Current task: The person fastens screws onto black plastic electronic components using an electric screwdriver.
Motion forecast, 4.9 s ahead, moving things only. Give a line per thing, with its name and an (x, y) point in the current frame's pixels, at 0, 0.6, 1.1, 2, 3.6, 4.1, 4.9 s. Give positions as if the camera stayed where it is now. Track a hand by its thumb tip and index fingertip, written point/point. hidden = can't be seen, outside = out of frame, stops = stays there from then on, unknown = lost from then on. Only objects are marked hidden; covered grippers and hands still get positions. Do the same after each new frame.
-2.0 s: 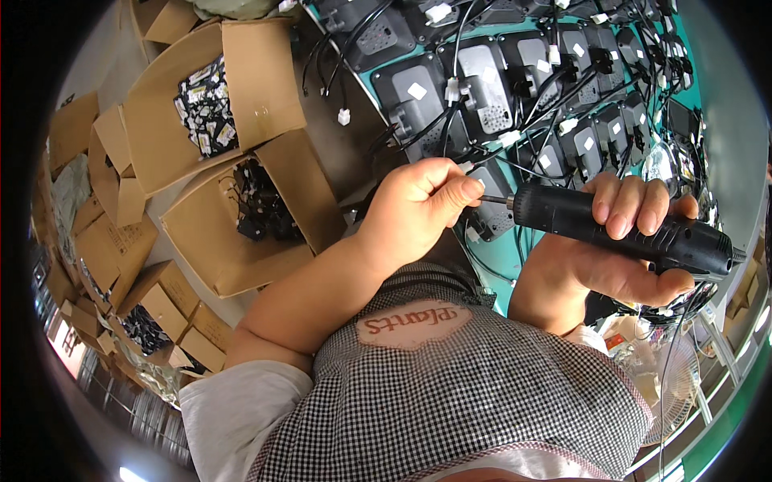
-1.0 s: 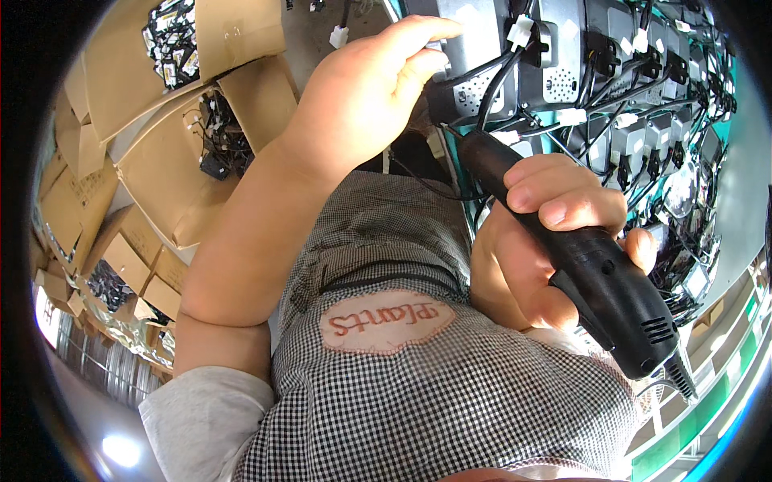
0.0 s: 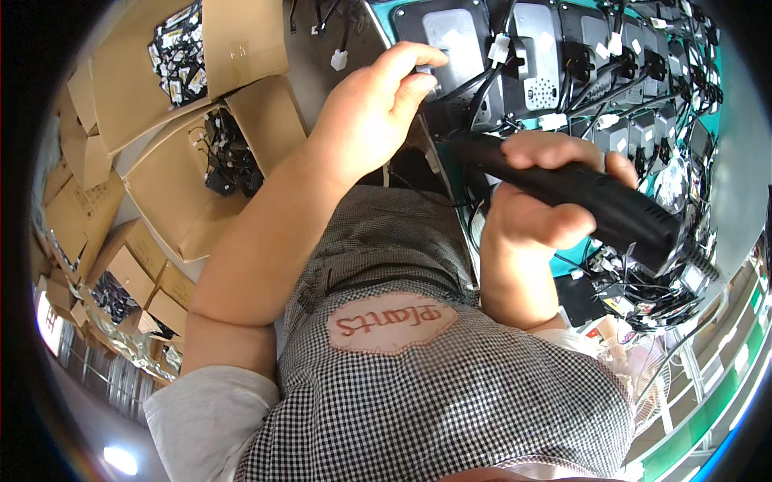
black electric screwdriver: (567, 189) (650, 275) (667, 284) (692, 285) (670, 365) (659, 378) (729, 300)
left hand: (432, 79)/(434, 67) (437, 144)/(457, 144) (511, 167)/(517, 173) (607, 205)/(595, 221) unknown
right hand: (585, 256)/(635, 170) (675, 358)/(711, 290) (684, 359)/(715, 292) (704, 337)/(729, 283) (662, 401)/(690, 373) (651, 419)/(681, 393) (730, 360)/(756, 317)

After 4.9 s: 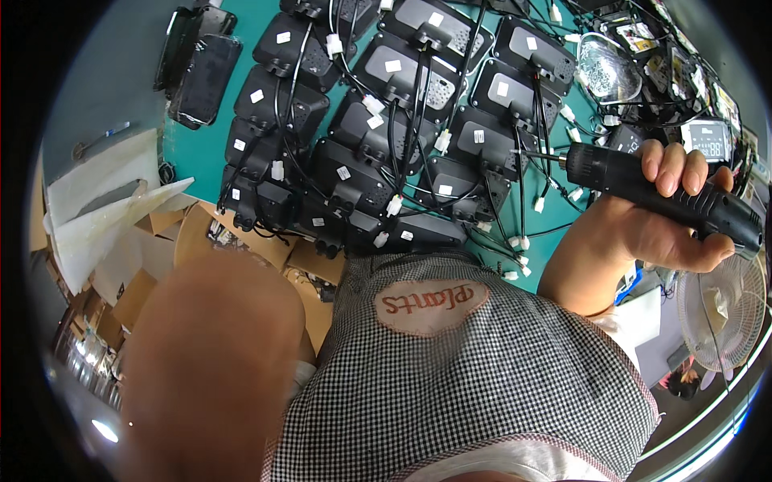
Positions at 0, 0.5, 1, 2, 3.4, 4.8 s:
black electric screwdriver: (661, 193) (660, 152) outside outside outside outside
left hand: (376, 229)/(386, 221) (432, 46)/(440, 39) (455, 4)/outside (453, 8)/outside outside (469, 20)/(465, 13)
right hand: (723, 267)/(733, 181) (718, 213)/(719, 136) unknown

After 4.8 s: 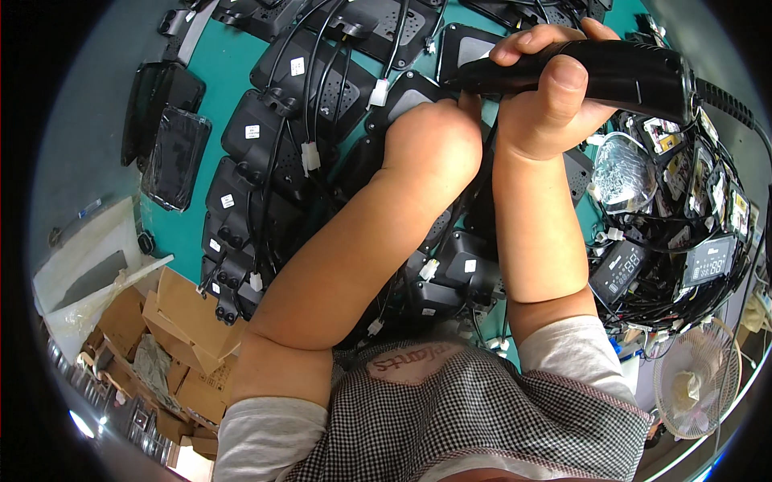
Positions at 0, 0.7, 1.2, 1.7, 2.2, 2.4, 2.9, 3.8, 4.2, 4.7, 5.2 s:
black electric screwdriver: (573, 70) (571, 58) (690, 215) (684, 217) (689, 219) (691, 220) (692, 209) (670, 105) (618, 75) (671, 102) (703, 191)
handful of small silver screws: hidden hidden (500, 143) (508, 155) (515, 166) hidden hidden hidden hidden hidden (560, 129)
left hand: (469, 121)/(464, 106) (470, 120)/(461, 115) (465, 80)/(525, 91) (541, 154)/(547, 156) (535, 135)/(543, 135) (554, 150)/(553, 158) (584, 155)/(574, 166) (568, 84)/(566, 56) (563, 74)/(565, 47) (553, 62)/(540, 47) (558, 61)/(586, 92)
right hand: (569, 71)/(590, 21) (537, 41)/(572, 15) (736, 296)/(750, 218) (729, 281)/(742, 210) (732, 283)/(745, 224) (729, 288)/(740, 222) (738, 266)/(736, 209) (703, 93)/(698, 82) (659, 43)/(666, 46) (688, 87)/(694, 90) (741, 254)/(744, 195)

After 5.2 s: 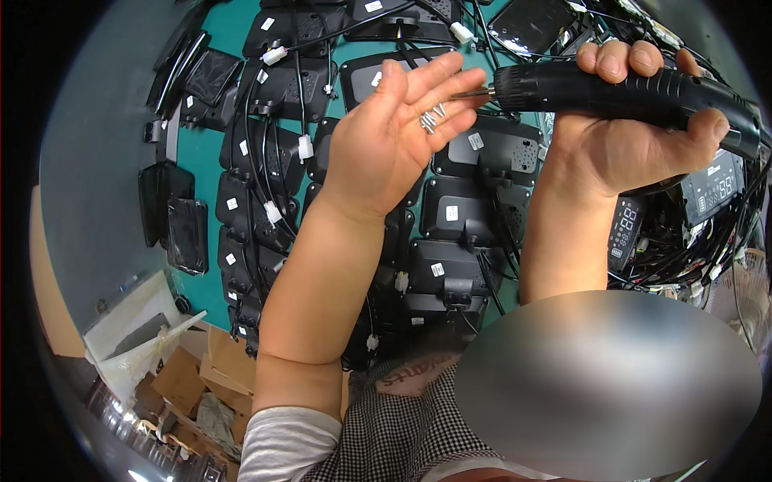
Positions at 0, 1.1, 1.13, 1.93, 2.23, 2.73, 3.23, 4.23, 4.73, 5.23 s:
black electric screwdriver: (627, 94) (614, 105) (614, 105) (585, 90) (563, 77) (550, 80) (573, 108) (563, 97) (551, 101) (549, 94)
handful of small silver screws: (432, 117) hidden hidden hidden hidden hidden (381, 146) (367, 180) (363, 181) (366, 176)
left hand: (384, 62)/(455, 66) (440, 94)/(458, 117) (440, 95)/(457, 118) (406, 93)/(388, 78) (402, 98)/(381, 82) (407, 97)/(386, 83) (328, 107)/(398, 99) (363, 137)/(388, 136) (350, 124)/(383, 143) (359, 123)/(384, 136)
right hand: (724, 150)/(686, 64) (716, 147)/(674, 70) (715, 147)/(674, 69) (616, 81)/(611, 39) (565, 66)/(580, 33) (527, 74)/(549, 35) (707, 160)/(649, 60) (702, 136)/(628, 43) (697, 153)/(616, 44) (688, 135)/(607, 40)

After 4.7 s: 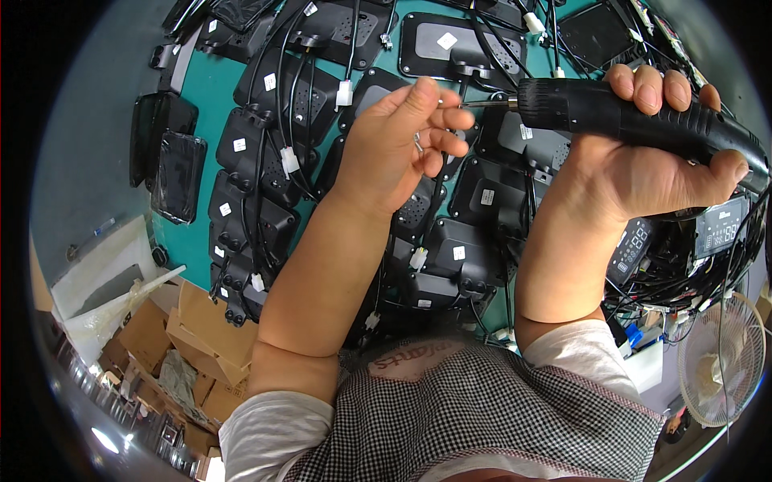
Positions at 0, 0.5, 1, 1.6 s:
black electric screwdriver: (642, 119) (637, 111) (631, 106) (540, 1)
left hand: (420, 77)/(447, 107) (431, 79)/(449, 100) (459, 89)/(461, 112) (398, 68)/(404, 60)
right hand: (740, 201)/(708, 99) (735, 185)/(697, 90) (734, 164)/(694, 75) outside

